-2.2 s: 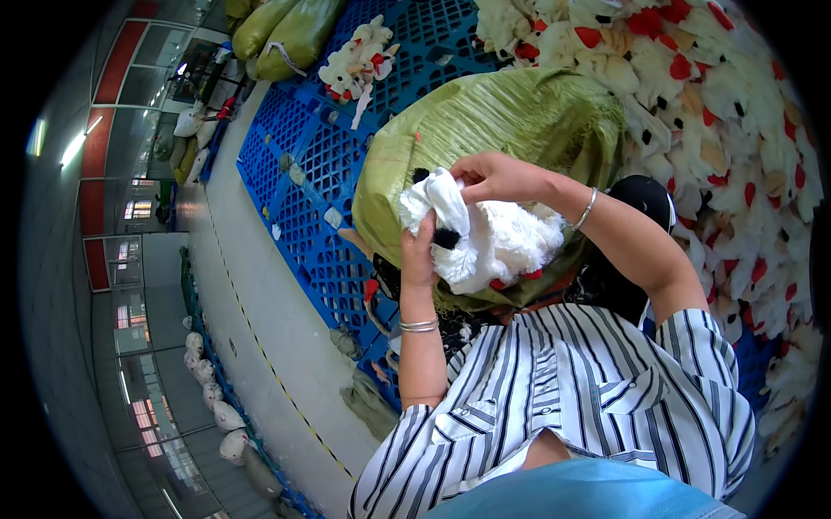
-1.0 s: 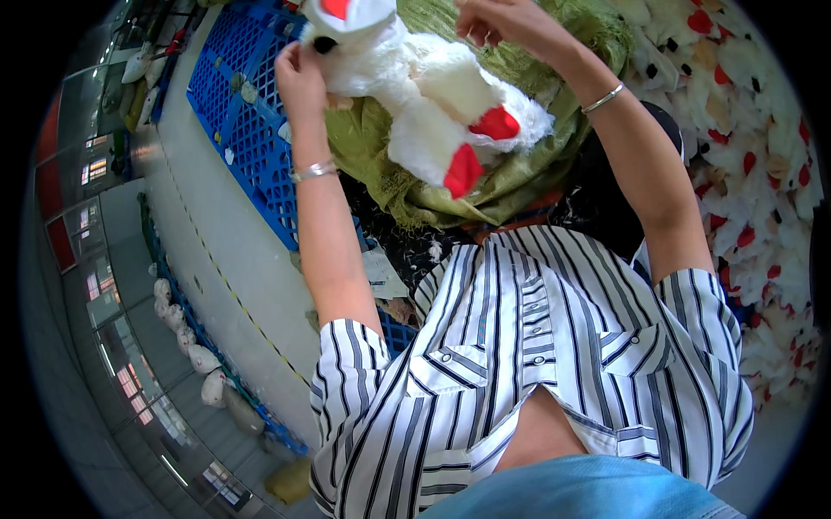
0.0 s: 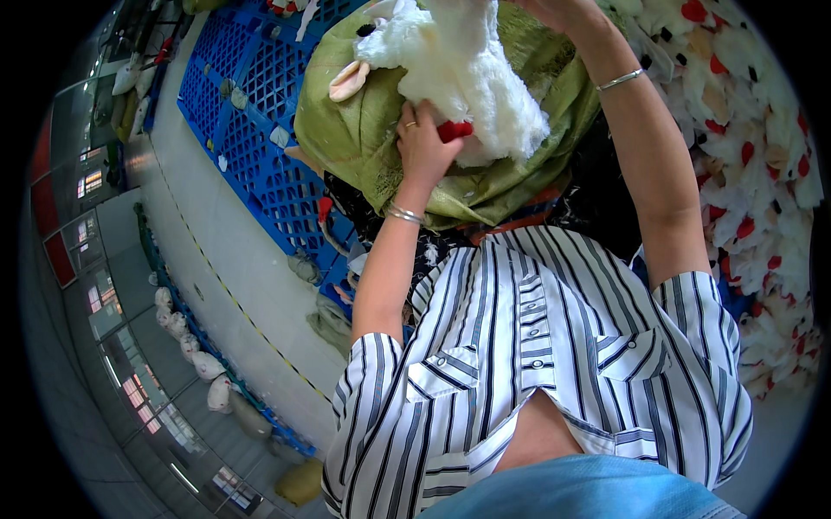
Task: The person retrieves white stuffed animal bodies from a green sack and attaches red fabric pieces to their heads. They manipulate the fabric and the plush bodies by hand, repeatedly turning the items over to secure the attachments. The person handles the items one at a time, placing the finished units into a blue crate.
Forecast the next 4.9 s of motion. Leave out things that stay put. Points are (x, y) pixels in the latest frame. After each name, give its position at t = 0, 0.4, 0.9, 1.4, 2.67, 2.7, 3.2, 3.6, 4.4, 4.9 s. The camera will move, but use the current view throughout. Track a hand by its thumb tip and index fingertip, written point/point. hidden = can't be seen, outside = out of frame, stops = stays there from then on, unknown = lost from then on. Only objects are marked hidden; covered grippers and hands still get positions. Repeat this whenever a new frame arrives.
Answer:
green woven sack: (370, 136) (370, 136) (370, 136) (370, 136) (370, 136) (370, 136) (370, 136) (418, 66) (420, 84) (396, 77)
white plush lamb skin: (467, 84) (463, 82) (440, 100) (462, 122) (377, 167) (376, 169) hidden hidden hidden hidden
left hand: (462, 136)/(428, 103) (361, 111)/(364, 104) (290, 118)/(294, 106) (365, 66)/(370, 55) (195, 121)/(233, 74) (220, 95)/(275, 53) (488, 129)/(493, 133) (419, 88)/(424, 99) (517, 130)/(504, 97) (363, 165)/(348, 146)
right hand: outside outside outside (415, 94)/(409, 74) (422, 178)/(420, 153) (421, 196)/(424, 174) unknown

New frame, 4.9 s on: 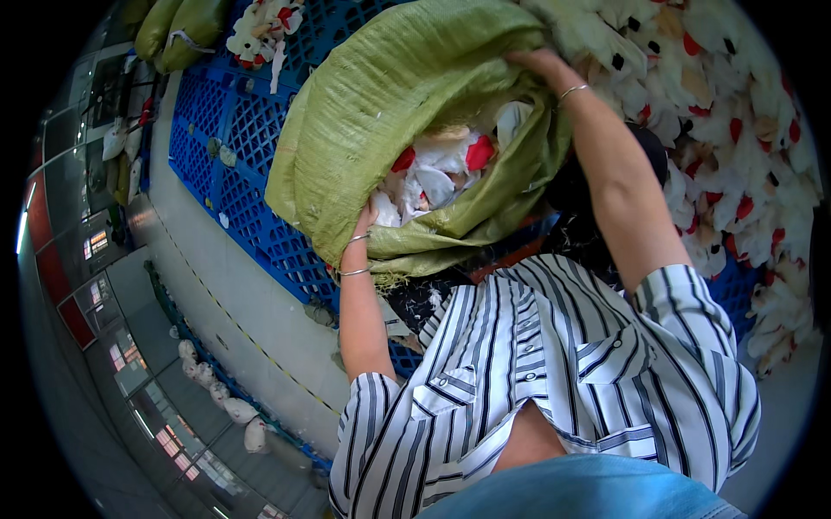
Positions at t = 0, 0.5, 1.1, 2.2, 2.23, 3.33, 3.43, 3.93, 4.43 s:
green woven sack: (396, 110) (374, 158) (388, 122) (433, 102) (437, 101) (480, 71) (480, 71) (480, 71) (408, 75)
left hand: (378, 197)/(362, 181) (384, 234)/(369, 218) (419, 161)/(410, 148) (363, 196)/(364, 181) (362, 195)/(363, 181) (431, 137)/(434, 135) (428, 138)/(432, 136) (394, 120)/(407, 122) (391, 141)/(384, 135)
right hand: (502, 58)/(510, 50) (297, 272)/(285, 260) (411, 14)/(410, 32) (449, 22)/(461, 15) (451, 22)/(463, 16) (529, 60)/(521, 62) (542, 64)/(533, 66) (535, 77)/(527, 77) (514, 88)/(537, 83)

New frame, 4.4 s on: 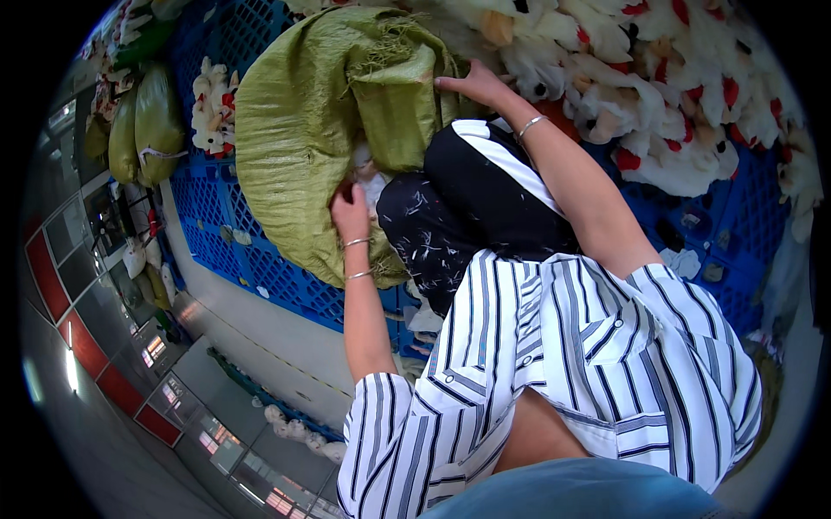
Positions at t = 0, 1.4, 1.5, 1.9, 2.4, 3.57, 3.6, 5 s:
green woven sack: (331, 130) (338, 249) (336, 261) (346, 262) (328, 263) (362, 369) stops
white plush lamb skin: hidden hidden hidden hidden hidden (374, 236) (374, 236) (318, 224)
left hand: (357, 187)/(350, 183) (415, 361)/(421, 361) (431, 375)/(439, 375) (416, 358)/(418, 371) (295, 314)/(293, 319) (426, 219)/(412, 199) (427, 215)/(414, 196) (294, 269)/(284, 259)
right hand: (436, 84)/(462, 64) (333, 196)/(337, 190) (328, 186)/(337, 181) (334, 135)/(341, 129) (343, 144)/(350, 131) (398, 160)/(406, 150) (398, 158)/(407, 147) (417, 155)/(419, 141)

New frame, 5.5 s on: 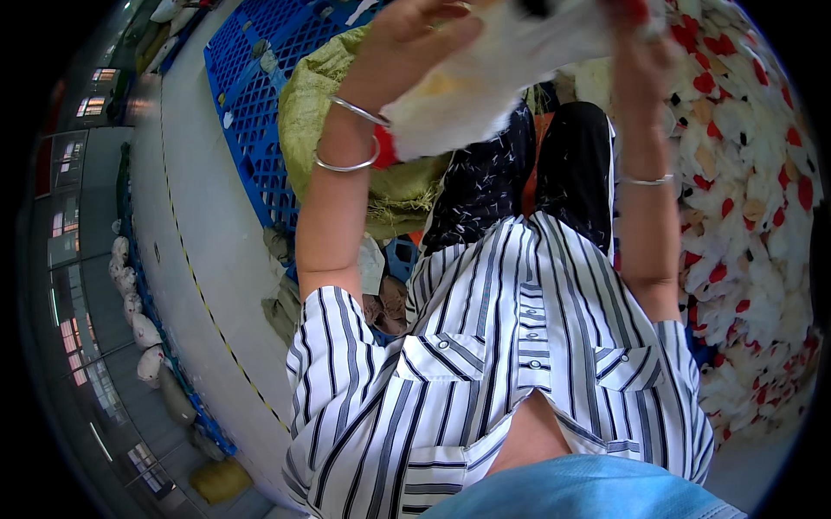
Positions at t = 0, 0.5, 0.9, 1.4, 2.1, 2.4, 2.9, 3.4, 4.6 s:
green woven sack: (383, 182) (383, 182) (383, 182) (383, 182) (383, 182) (383, 182) (383, 182) (383, 182) (368, 119)
white plush lamb skin: (493, 65) (535, 145) (554, 194) (601, 185) (601, 185) (588, 182) (632, 176) (605, 187) (523, 227)
white plush lamb skin: (413, 117) (412, 112) (362, 71) (469, 24) (456, 177) stops
left hand: (459, 23)/(464, 2) (397, 131)/(369, 116) (324, 54)/(318, 40) outside (371, 135)/(380, 129) (390, 127)/(399, 123) (412, 106)/(423, 108) (375, 90)/(386, 87) (455, 243)/(454, 233)

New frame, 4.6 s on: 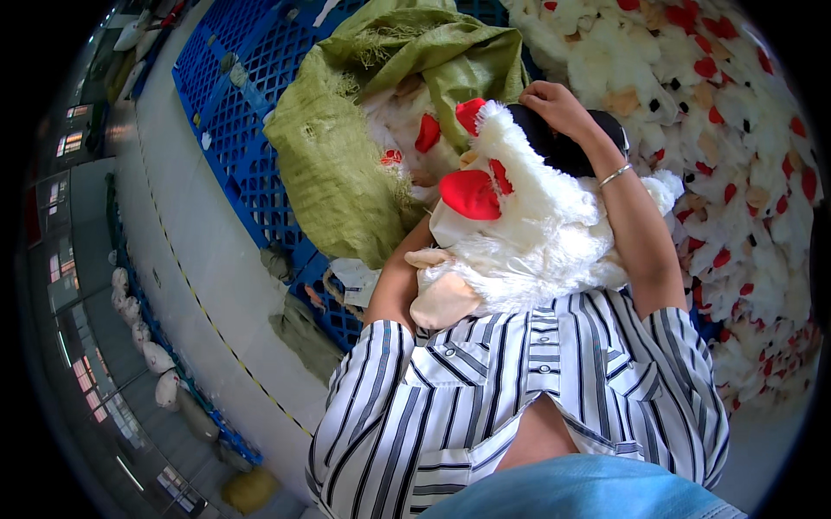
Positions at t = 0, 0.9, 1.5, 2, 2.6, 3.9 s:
green woven sack: (357, 130) (365, 151) (368, 141) (374, 113) (377, 111) (301, 118)
left hand: (458, 245)/(457, 235) (427, 290)/(425, 280) (372, 176)/(377, 179) (334, 65)/(333, 62) (417, 156)/(411, 137) (248, 205)/(230, 181)
right hand: (525, 98)/(523, 103) (527, 93)/(525, 95) (506, 80)/(506, 80) (388, 155)/(387, 147) (479, 107)/(478, 95) (525, 217)/(502, 147)

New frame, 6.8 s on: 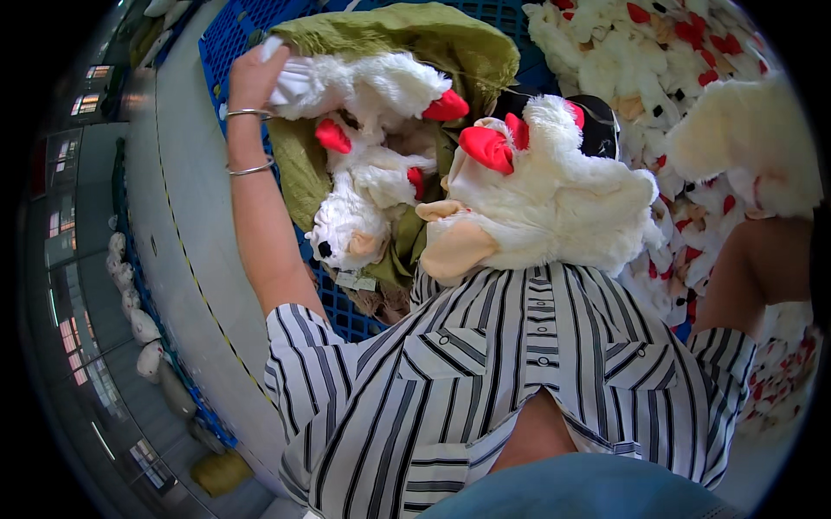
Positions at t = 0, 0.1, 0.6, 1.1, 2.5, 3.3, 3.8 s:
white plush lamb skin: (747, 143) (757, 135) (512, 244) stops
white plush lamb skin: (357, 88) (351, 86) (332, 88) (554, 46) (554, 203) (526, 200) (532, 172)
white plush lamb skin: (364, 201) (364, 201) (364, 201) (364, 201) (359, 221) (311, 94) (283, 28)
left hand: (289, 49)/(286, 52) (281, 44)/(278, 45) (257, 21)/outside unknown
right hand: (752, 139)/(750, 82) (708, 177)/(701, 107) (493, 116)/(467, 41) unknown

